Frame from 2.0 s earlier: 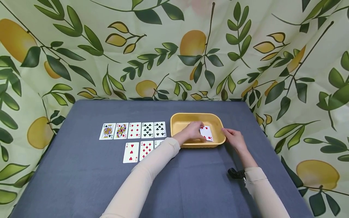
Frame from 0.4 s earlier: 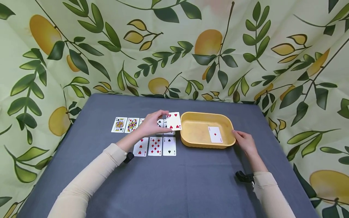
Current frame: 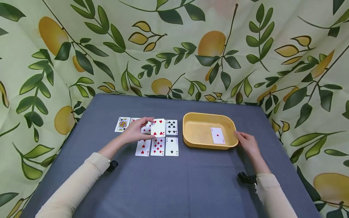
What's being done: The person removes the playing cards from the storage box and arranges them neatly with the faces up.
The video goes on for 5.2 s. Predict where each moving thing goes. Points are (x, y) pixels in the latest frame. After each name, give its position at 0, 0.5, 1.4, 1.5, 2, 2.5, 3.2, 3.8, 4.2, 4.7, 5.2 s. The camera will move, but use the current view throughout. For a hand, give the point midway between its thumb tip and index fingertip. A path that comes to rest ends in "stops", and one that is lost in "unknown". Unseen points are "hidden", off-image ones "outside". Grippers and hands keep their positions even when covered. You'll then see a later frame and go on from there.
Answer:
four of hearts playing card: (158, 128) (140, 138) (128, 147) stops
left hand: (155, 131) (136, 141) (125, 150) (125, 150) (125, 150) (127, 149) (126, 146) (129, 135) (140, 130) (162, 125) (188, 124)

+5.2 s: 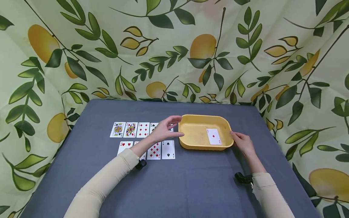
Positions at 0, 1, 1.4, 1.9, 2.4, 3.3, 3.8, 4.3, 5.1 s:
ace of diamonds playing card: (214, 136) (214, 136) (215, 136) (214, 137) (215, 137) (213, 135) (204, 132) (189, 132) (146, 140)
left hand: (183, 126) (215, 133) (218, 135) (217, 137) (217, 137) (215, 137) (205, 134) (189, 133) (144, 143)

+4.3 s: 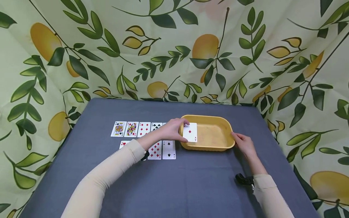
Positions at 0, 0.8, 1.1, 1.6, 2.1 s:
ace of diamonds playing card: (190, 132) (146, 140) (128, 145) (111, 150) (110, 149)
left hand: (190, 134) (145, 143) (126, 149) (108, 154) (107, 154)

